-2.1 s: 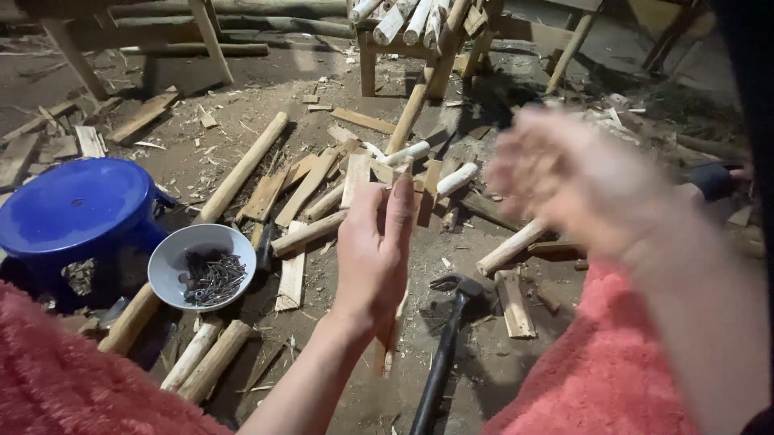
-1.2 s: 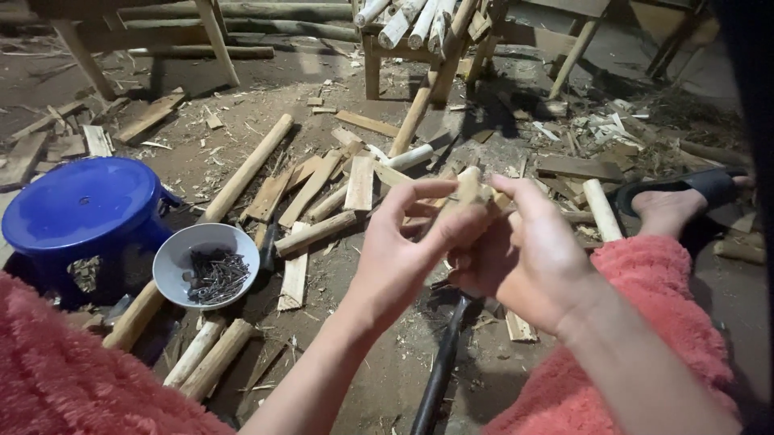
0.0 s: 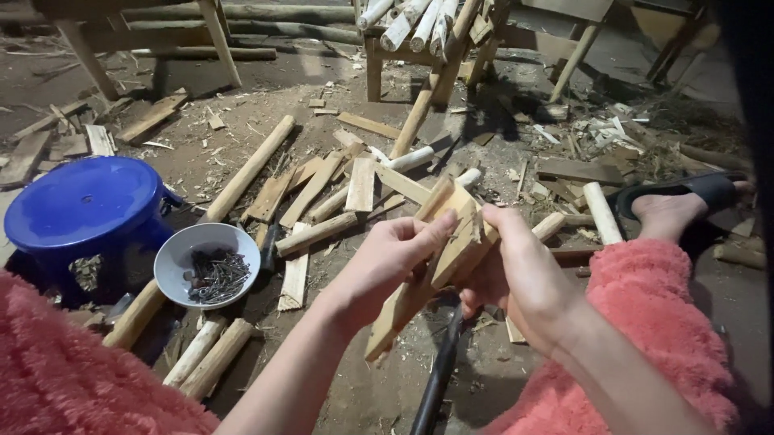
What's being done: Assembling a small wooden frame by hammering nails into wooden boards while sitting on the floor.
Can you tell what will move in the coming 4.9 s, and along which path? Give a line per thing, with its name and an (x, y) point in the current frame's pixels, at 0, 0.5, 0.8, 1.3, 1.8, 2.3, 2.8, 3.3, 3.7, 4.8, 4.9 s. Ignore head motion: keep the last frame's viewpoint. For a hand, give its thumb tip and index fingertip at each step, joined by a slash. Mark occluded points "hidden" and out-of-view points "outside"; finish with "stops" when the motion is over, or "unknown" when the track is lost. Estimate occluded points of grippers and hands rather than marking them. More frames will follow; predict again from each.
small wooden frame: (433, 260) (425, 253) (378, 272) (358, 275) (362, 296) (318, 299) (325, 306) (291, 282) (284, 285) (298, 283) (302, 284)
black-handled claw hammer: (447, 349) (447, 349) (447, 349) (447, 349) (447, 349) (448, 354) (455, 341) (513, 281) (490, 297) (498, 290) (499, 288)
bent metal nail: hidden (473, 232) (464, 230) (464, 243) (446, 265) (400, 235) (402, 242) hidden hidden hidden hidden
left hand: (445, 218)/(439, 258) (439, 227)/(444, 255) (423, 231)/(424, 245) (430, 233)/(415, 247) (415, 260)/(414, 269) (369, 242)/(364, 247) (373, 250)/(372, 258) (381, 239)/(359, 246) (382, 236)/(359, 249) (392, 247)/(369, 261) (395, 249)/(374, 260)
right hand: (491, 202)/(446, 250) (514, 186)/(452, 225) (492, 209)/(456, 223) (475, 221)/(461, 229) (478, 249)/(448, 261) (440, 347)/(447, 371) (445, 328)/(441, 339) (481, 271)/(480, 251) (463, 295)/(464, 263) (478, 296)/(487, 253) (479, 293)/(491, 252)

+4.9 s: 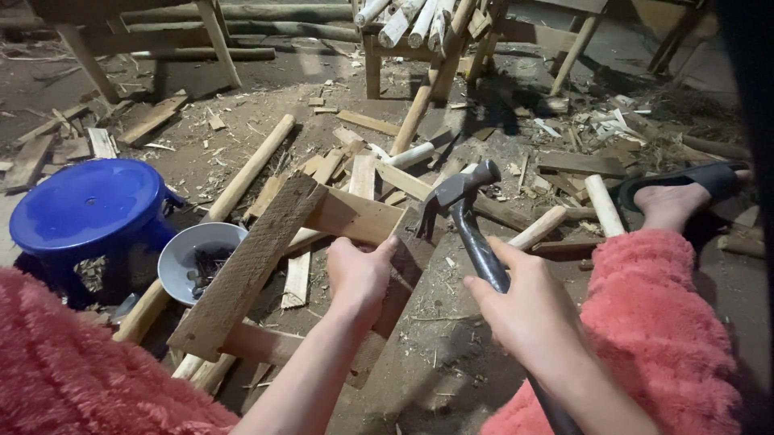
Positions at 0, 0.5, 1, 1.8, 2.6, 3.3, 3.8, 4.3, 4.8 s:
small wooden frame: (300, 278) (300, 278) (303, 280) (289, 283) (298, 273) (305, 278) (285, 263) (282, 271) (274, 264)
black-handled claw hammer: (493, 275) (494, 277) (497, 271) (476, 284) (471, 303) (474, 307) (460, 308) (441, 306) (451, 302)
left hand: (392, 241)/(371, 254) (395, 244)/(375, 257) (400, 251)/(385, 261) (395, 249)/(372, 262) (389, 255)/(370, 264) (384, 248)/(378, 259) (368, 236)/(361, 245) (371, 239)/(369, 241) (366, 230)/(363, 223)
right hand: (475, 282)/(487, 242) (475, 284)/(492, 240) (478, 281)/(488, 241) (459, 296)/(470, 252) (455, 286)/(449, 301) (454, 317)/(458, 320) (442, 326)/(444, 329) (432, 331)/(430, 331) (428, 315)/(434, 316)

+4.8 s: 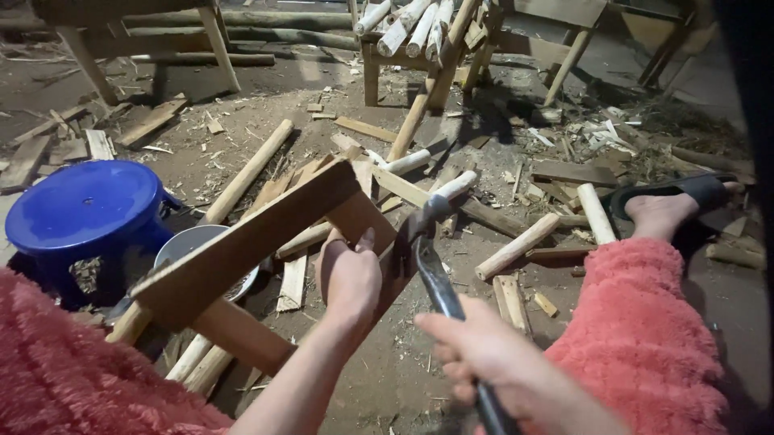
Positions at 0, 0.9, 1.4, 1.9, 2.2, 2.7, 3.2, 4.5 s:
small wooden frame: (272, 268) (291, 257) (254, 280) (232, 286) (237, 306) (233, 308) (224, 310) (312, 283)
black-handled claw hammer: (447, 308) (482, 298) (492, 301) (491, 308) (467, 309) (438, 310) (438, 304) (441, 366)
left hand: (364, 236)/(362, 229) (357, 220)/(353, 250) (367, 203)/(390, 211) (342, 180)/(359, 192) (323, 177)/(333, 203) (327, 175)/(335, 189) (315, 174)/(320, 186) (320, 163)/(333, 172)
right hand: (425, 321)/(431, 322) (469, 289)/(475, 301) (486, 292)/(484, 298) (481, 307)/(492, 316) (445, 329)/(450, 325) (431, 339)/(429, 337) (422, 337)/(429, 336) (430, 385)/(428, 391)

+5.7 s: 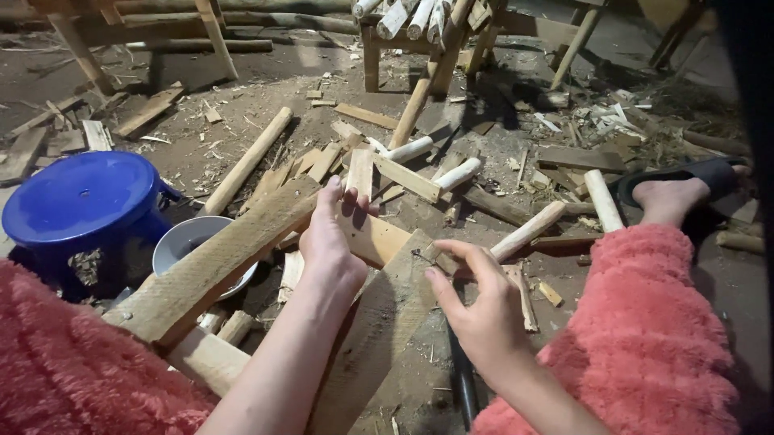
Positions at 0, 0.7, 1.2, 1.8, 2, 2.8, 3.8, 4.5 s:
small wooden frame: (278, 308) (269, 309) (263, 301) (261, 305) (262, 304) (264, 301) (256, 286) (264, 291)
left hand: (333, 181)/(347, 191) (340, 179)/(357, 195) (334, 172)/(348, 188) (330, 176)/(344, 189) (326, 172)/(340, 186) (317, 164)/(335, 180) (348, 150)/(357, 167) (331, 153)/(347, 159)
right hand: (433, 277)/(438, 247) (442, 268)/(439, 265) (438, 269)/(438, 261) (443, 268)/(443, 264) (436, 268)/(433, 264) (443, 262)/(450, 266) (442, 266)/(426, 289) (441, 264)/(452, 277)

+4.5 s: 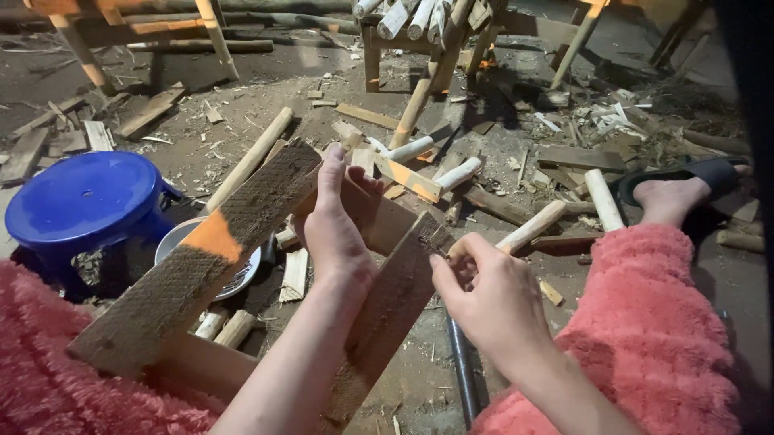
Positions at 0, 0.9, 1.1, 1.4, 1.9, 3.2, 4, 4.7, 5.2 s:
small wooden frame: (266, 290) (270, 290) (269, 295) (265, 289) (246, 295) (411, 301) (420, 301) (418, 307) (425, 263)
left hand: (333, 152)/(348, 159) (340, 148)/(354, 163) (330, 155)/(345, 158) (327, 146)/(348, 159) (288, 140)/(294, 153) (414, 240)/(419, 254) (447, 281)/(439, 292) (235, 227)/(232, 234) (454, 277)/(456, 276)
right hand: (442, 263)/(453, 275) (453, 256)/(453, 279) (446, 267)/(441, 284) (455, 253)/(447, 281) (432, 289)/(430, 323) (457, 291)/(450, 286) (459, 303)/(462, 289) (455, 323)/(448, 318) (490, 274)/(473, 276)

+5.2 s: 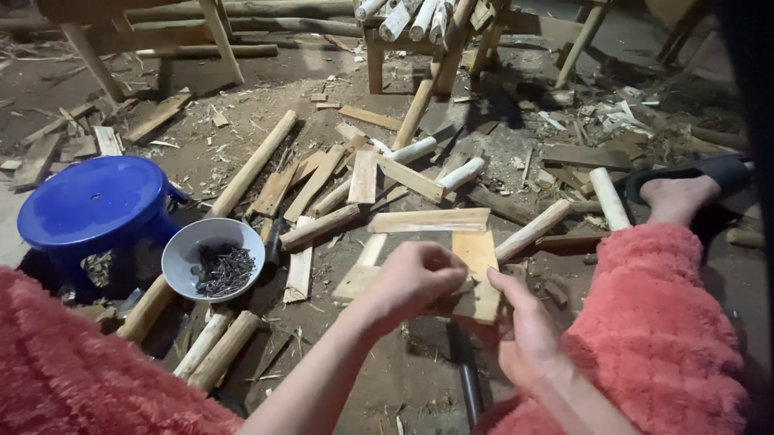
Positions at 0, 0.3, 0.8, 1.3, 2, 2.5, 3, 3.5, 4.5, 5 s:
small wooden frame: (429, 263) (470, 251) (466, 246) (468, 245) (467, 248) (462, 262) (461, 265) (452, 266) (494, 221) (468, 231)
left hand: (458, 277)/(460, 277) (467, 282)/(463, 279) (451, 251)/(446, 263) (453, 248)/(443, 259) (494, 307)/(477, 271) (476, 305)/(463, 266) (476, 291)/(450, 263) (456, 287)/(434, 291) (459, 234)/(468, 274) (456, 234)/(464, 269)
right hand: (494, 274)/(478, 277) (499, 272)/(483, 274) (485, 269)/(469, 253) (485, 267)/(463, 263) (499, 263)/(475, 273) (496, 262)/(474, 267) (504, 261)/(486, 274) (497, 262)/(464, 271) (466, 295)/(516, 224) (459, 295)/(478, 234)

